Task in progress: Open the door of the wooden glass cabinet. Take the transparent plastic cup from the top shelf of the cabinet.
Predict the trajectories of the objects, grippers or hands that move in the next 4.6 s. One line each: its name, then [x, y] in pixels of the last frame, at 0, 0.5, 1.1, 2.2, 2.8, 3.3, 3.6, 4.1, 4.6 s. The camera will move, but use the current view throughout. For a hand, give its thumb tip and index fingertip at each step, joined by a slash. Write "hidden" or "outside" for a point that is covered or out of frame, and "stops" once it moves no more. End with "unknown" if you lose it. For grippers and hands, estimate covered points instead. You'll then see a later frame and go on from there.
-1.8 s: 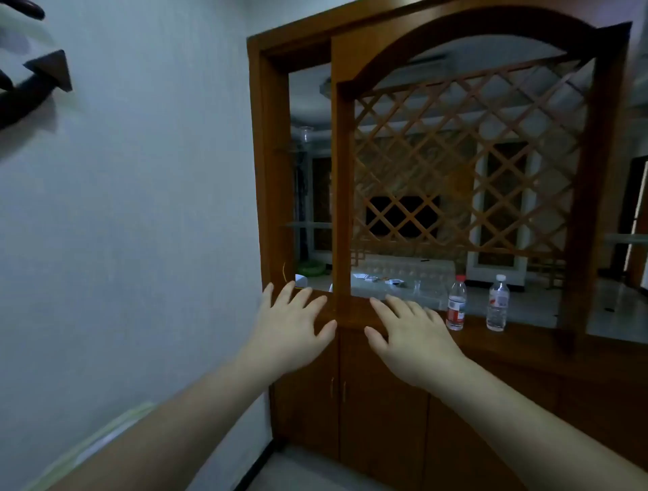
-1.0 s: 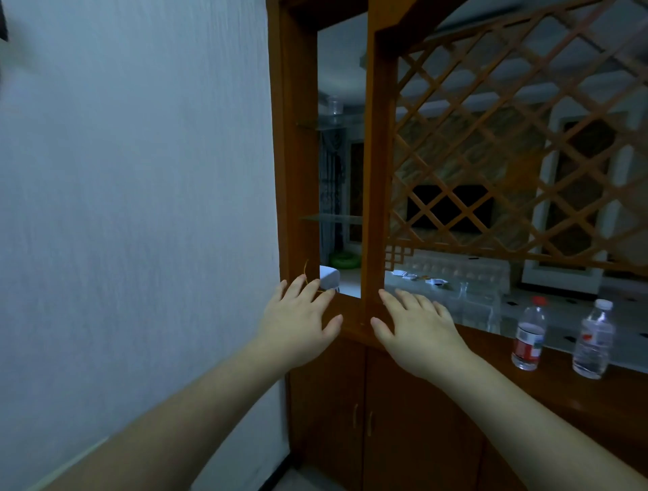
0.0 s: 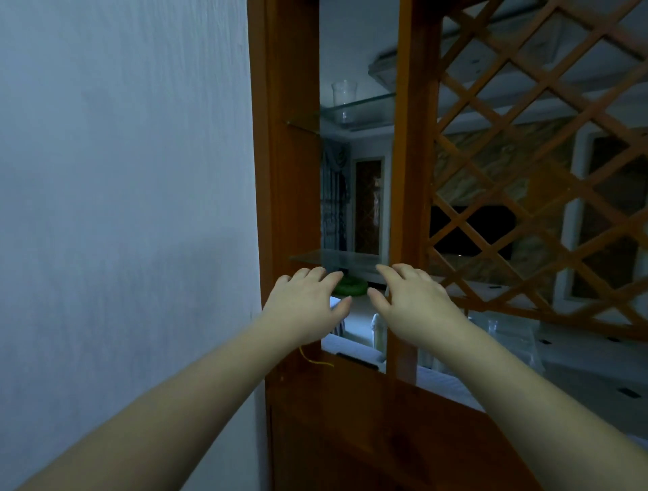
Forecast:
transparent plastic cup: [344, 96] [344, 96] [344, 96] [344, 96] [342, 96] [329, 83] [318, 79] [304, 100] [336, 168]
left hand: [352, 293]/[341, 266] [343, 225]/[335, 206] [311, 143]/[311, 129] [332, 110]/[323, 86] [329, 118]/[321, 98] [327, 108]/[317, 96] [324, 99]/[315, 89] [306, 121]/[309, 115] [333, 188]/[336, 177]
right hand: [370, 283]/[378, 257] [351, 211]/[359, 191] [313, 139]/[323, 122] [329, 84]/[353, 77] [323, 101]/[351, 98] [316, 81]/[336, 85] [307, 78]/[328, 74] [289, 81]/[312, 95] [322, 147]/[342, 153]

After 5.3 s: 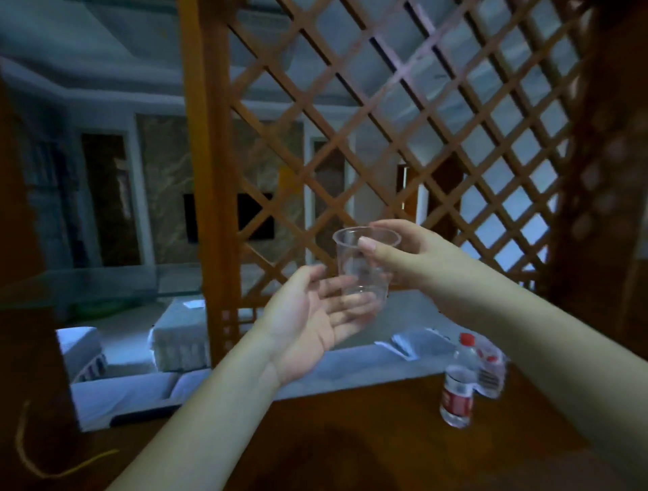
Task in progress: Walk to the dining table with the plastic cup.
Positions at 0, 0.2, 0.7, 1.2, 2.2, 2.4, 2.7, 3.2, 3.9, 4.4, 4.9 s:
transparent plastic cup: [366, 265] [449, 292] [561, 344] outside hidden hidden hidden hidden hidden hidden hidden
left hand: [324, 268]/[359, 282] [400, 287]/[432, 304] [525, 330]/[558, 359] outside unknown
right hand: [362, 242]/[364, 222] [455, 272]/[448, 247] [560, 333]/[565, 302] outside unknown

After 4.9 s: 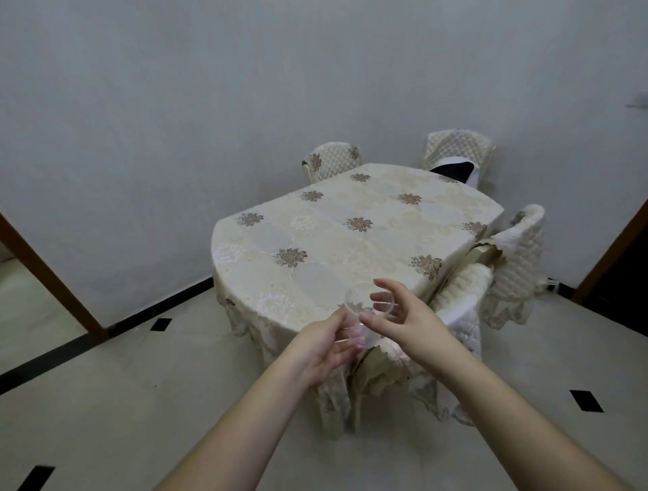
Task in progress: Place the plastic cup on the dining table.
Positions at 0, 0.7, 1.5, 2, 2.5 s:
transparent plastic cup: [368, 310] [370, 286] [380, 278] stops
left hand: [347, 304]/[360, 321] [359, 285]/[367, 290] [371, 281]/[376, 284] [371, 275]/[375, 278] [371, 274]/[372, 277]
right hand: [362, 318]/[370, 280] [363, 286]/[373, 263] [370, 277]/[385, 264] [374, 272]/[387, 259] [374, 275]/[388, 264]

